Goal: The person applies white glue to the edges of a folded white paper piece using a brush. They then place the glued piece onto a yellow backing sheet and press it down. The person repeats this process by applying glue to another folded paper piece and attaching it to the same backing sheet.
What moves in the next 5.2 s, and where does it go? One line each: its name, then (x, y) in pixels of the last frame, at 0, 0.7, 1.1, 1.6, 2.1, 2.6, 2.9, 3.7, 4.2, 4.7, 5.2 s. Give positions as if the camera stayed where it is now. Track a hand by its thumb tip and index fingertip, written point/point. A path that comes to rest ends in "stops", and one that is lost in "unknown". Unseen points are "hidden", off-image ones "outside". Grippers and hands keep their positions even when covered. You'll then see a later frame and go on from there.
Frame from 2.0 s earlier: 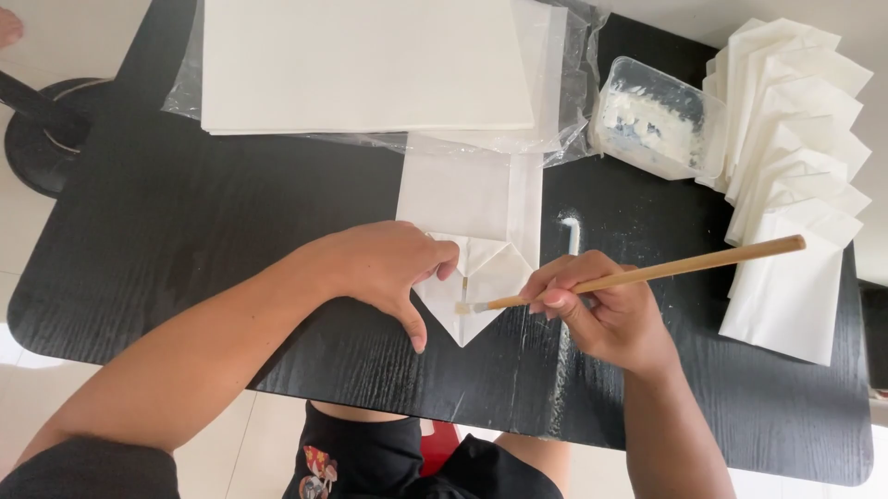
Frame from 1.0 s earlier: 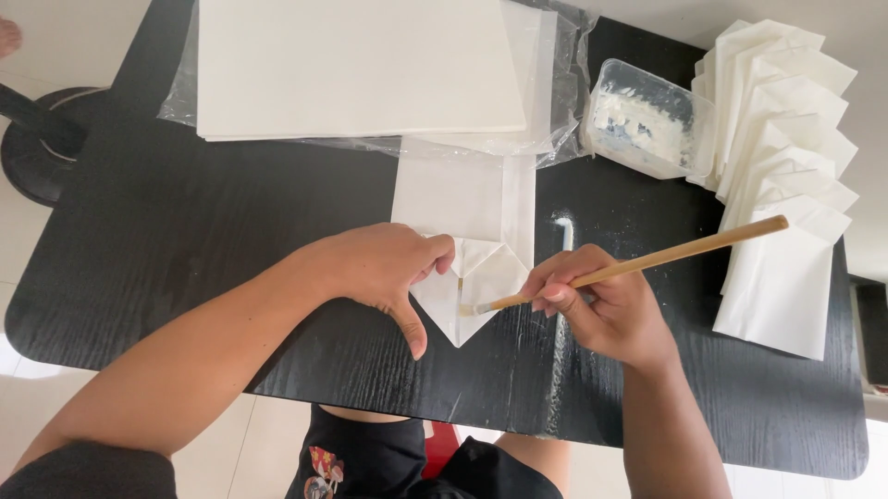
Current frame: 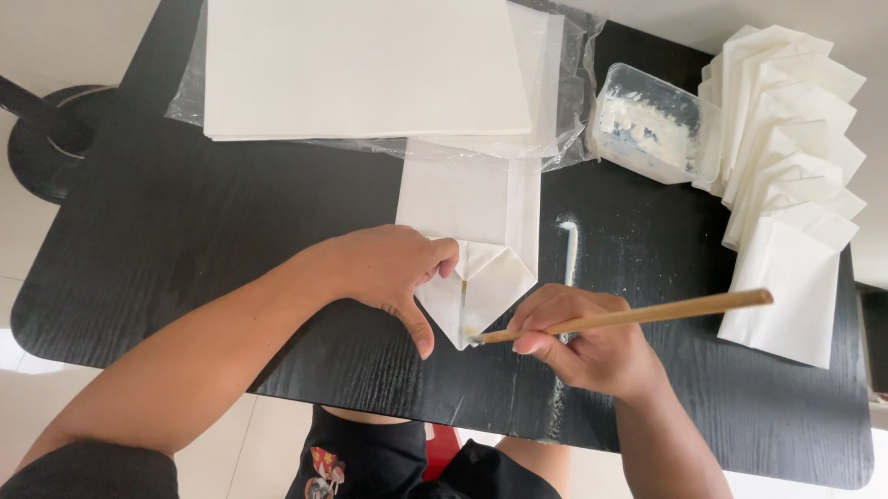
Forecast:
wooden glue brush: (622, 317) (616, 308) (611, 322) (619, 314) (660, 311) (661, 299) (602, 300) (646, 300) (658, 296) (657, 289) (648, 275)
left hand: (429, 363)/(437, 281) (436, 358)/(438, 281) (440, 356)/(438, 280) (467, 260)/(432, 277) (463, 254)/(430, 278) (464, 252)/(431, 280) (463, 252)/(431, 280) (464, 251)/(433, 280) (463, 252)/(432, 280) (464, 250)/(431, 279) (432, 340)/(436, 279)
right hand: (515, 340)/(527, 335) (517, 338)/(523, 337) (513, 338)/(520, 338) (525, 319)/(524, 322) (560, 310)/(548, 314) (561, 316)/(547, 321) (528, 319)/(520, 327) (558, 304)/(540, 310) (570, 301)/(551, 310) stops

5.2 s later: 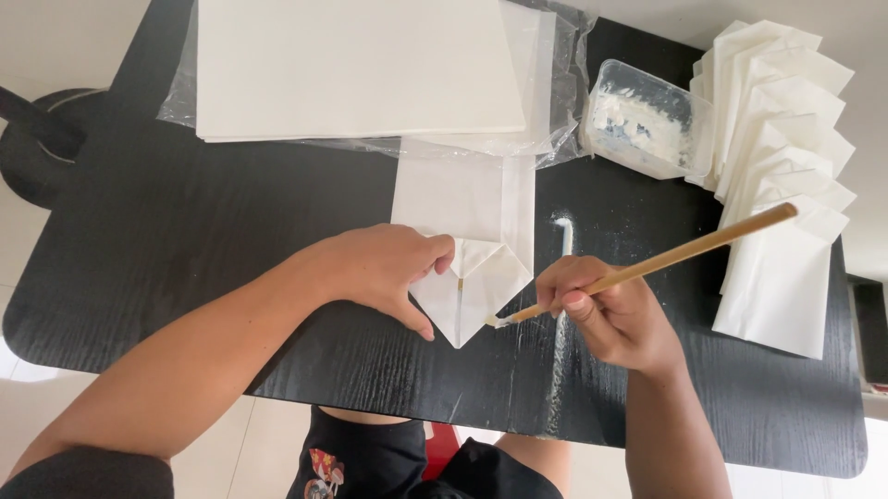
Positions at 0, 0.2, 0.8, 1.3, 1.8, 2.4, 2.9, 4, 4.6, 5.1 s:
wooden glue brush: (642, 268) (646, 266) (745, 202) (684, 222) stops
folded white paper bag: (465, 231) (464, 232) (465, 234) (462, 233) (462, 230) (465, 226) (467, 222) (463, 220) (463, 226) (430, 322)
left hand: (429, 337)/(433, 277) (419, 331)/(437, 280) (410, 299)/(443, 286) (411, 294)/(454, 283) (416, 320)/(455, 277) (438, 338)/(474, 234) (442, 307)/(471, 222) (453, 272)/(454, 249) (462, 268)/(454, 267) (417, 400)/(428, 366)
right hand: (565, 290)/(553, 305) (573, 284)/(558, 300) (721, 162)/(715, 160) (628, 241)/(662, 261) (459, 364)/(495, 347) (473, 322)/(455, 287) (472, 312)/(487, 240) (473, 280)/(491, 256) (485, 289)/(479, 274) (436, 447)/(439, 392)

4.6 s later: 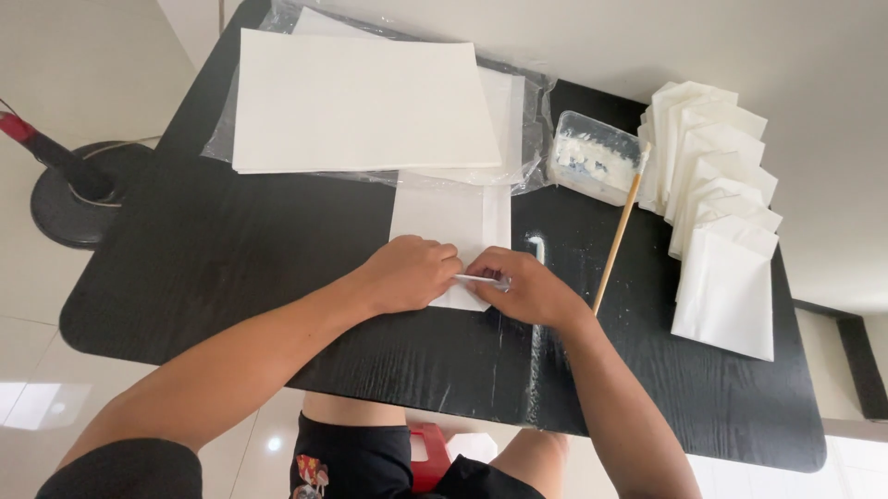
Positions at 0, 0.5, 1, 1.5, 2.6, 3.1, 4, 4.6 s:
folded white paper bag: (451, 238) (417, 333) (410, 349) (416, 343) (403, 416) (349, 416) (240, 299) (587, 411)
yellow cardboard template: hidden (442, 219) (437, 222) (447, 222) (431, 291) (444, 305) (506, 244) (436, 273)
left hand: (451, 276)/(444, 276) (412, 390)/(422, 360) (440, 422)/(437, 365) (439, 425)/(438, 367) (413, 437)/(424, 419) (365, 416)/(376, 415) (145, 350)/(146, 347) (490, 341)/(489, 334)
right hand: (470, 290)/(465, 277) (428, 420)/(431, 379) (439, 204)/(460, 172) (438, 183)/(469, 171) (426, 280)/(456, 198) (517, 242)/(552, 270) (587, 165)/(616, 189) (578, 351)/(570, 310)

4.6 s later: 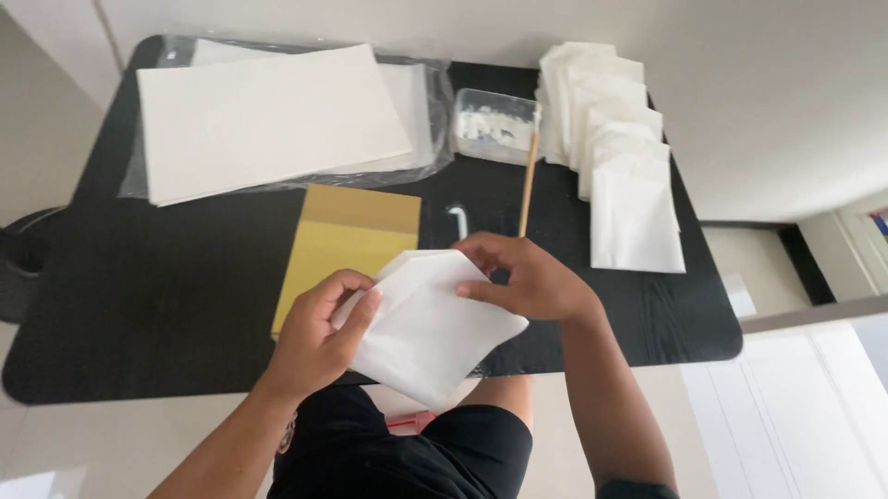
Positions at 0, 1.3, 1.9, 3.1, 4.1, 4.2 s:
folded white paper bag: (430, 323) (591, 192) (580, 120) (586, 130) stops
yellow cardboard template: (347, 256) (347, 256) (347, 256) (348, 279) (344, 300) (341, 306)
pile of white paper bags: (615, 146) (581, 118) (570, 73) (573, 96) stops
left hand: (378, 299)/(380, 295) (549, 174)/(546, 185) (579, 145)/(572, 96) (326, 308)/(277, 276) (335, 357)/(275, 312) (322, 352)/(269, 314)
right hand: (459, 291)/(449, 259) (621, 158)/(639, 170) (593, 91)/(611, 98) (503, 238)/(522, 208) (382, 344)/(414, 299) (389, 340)/(418, 299)

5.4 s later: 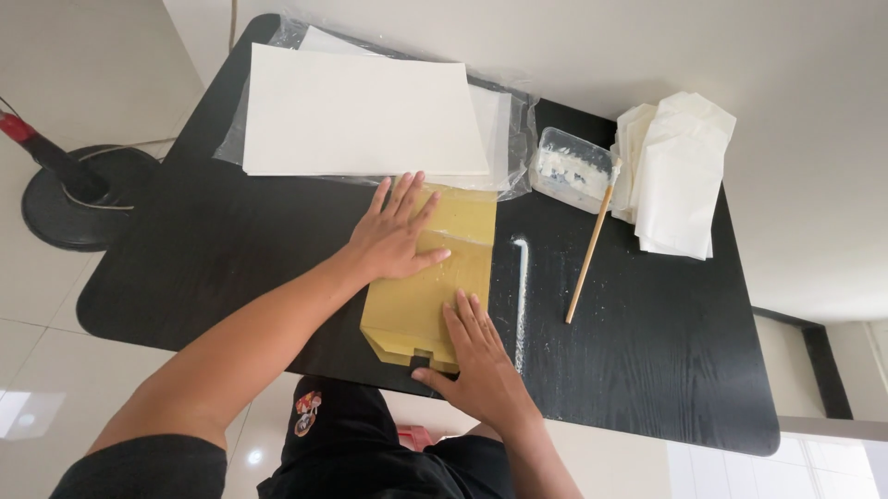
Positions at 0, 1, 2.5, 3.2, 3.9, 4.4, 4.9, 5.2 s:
yellow cardboard template: (431, 280) (441, 260) (441, 260) (471, 238) (463, 249) (437, 260) stops
flat white paper sheet: (362, 114) (365, 113) (363, 116) (318, 272) (364, 289) stops
left hand: (450, 252)/(439, 193) (418, 173)/(419, 158) (390, 154)/(389, 162) (303, 360)/(301, 369) (385, 351)/(358, 297) (397, 359)/(361, 291) (401, 353)/(361, 285) (407, 352)/(364, 282)
right hand: (414, 370)/(447, 301) (513, 222)/(480, 236) (461, 306)/(458, 269) (499, 292)/(520, 293) (509, 288)/(515, 280) (460, 321)/(465, 320) (462, 329)/(470, 330) (463, 333)/(470, 335)

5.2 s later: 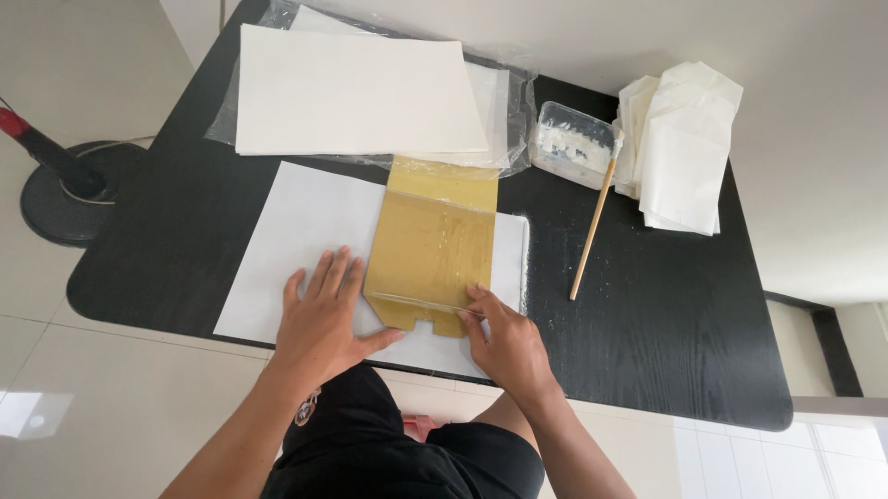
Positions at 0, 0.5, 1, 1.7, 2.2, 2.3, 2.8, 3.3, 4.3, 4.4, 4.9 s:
yellow cardboard template: (434, 247) (436, 247) (434, 244) (435, 244) (436, 245) (434, 244) (437, 247) (436, 246) (454, 244) (464, 247) (466, 186)
flat white paper sheet: (365, 269) (366, 269) (366, 268) (366, 269) (367, 269) (364, 268) (362, 275) (363, 273) (400, 276) (413, 267) (427, 286)
left hand: (405, 334)/(360, 265) (402, 336)/(361, 267) (400, 340)/(360, 267) (402, 341)/(363, 269) (402, 356)/(363, 272) (376, 396)/(360, 273) (294, 361)/(278, 288) (254, 337)/(281, 300) (385, 255)/(403, 210) (399, 249)/(410, 203) (437, 250)/(408, 206)
right hand: (462, 315)/(469, 316) (466, 314)/(472, 314) (464, 312)/(471, 311) (461, 312)/(467, 312) (455, 327)/(466, 317) (446, 334)/(469, 290) (451, 330)/(470, 299) (442, 335)/(471, 296) (442, 330)/(471, 291) (443, 330)/(475, 286) (468, 334)/(494, 277)

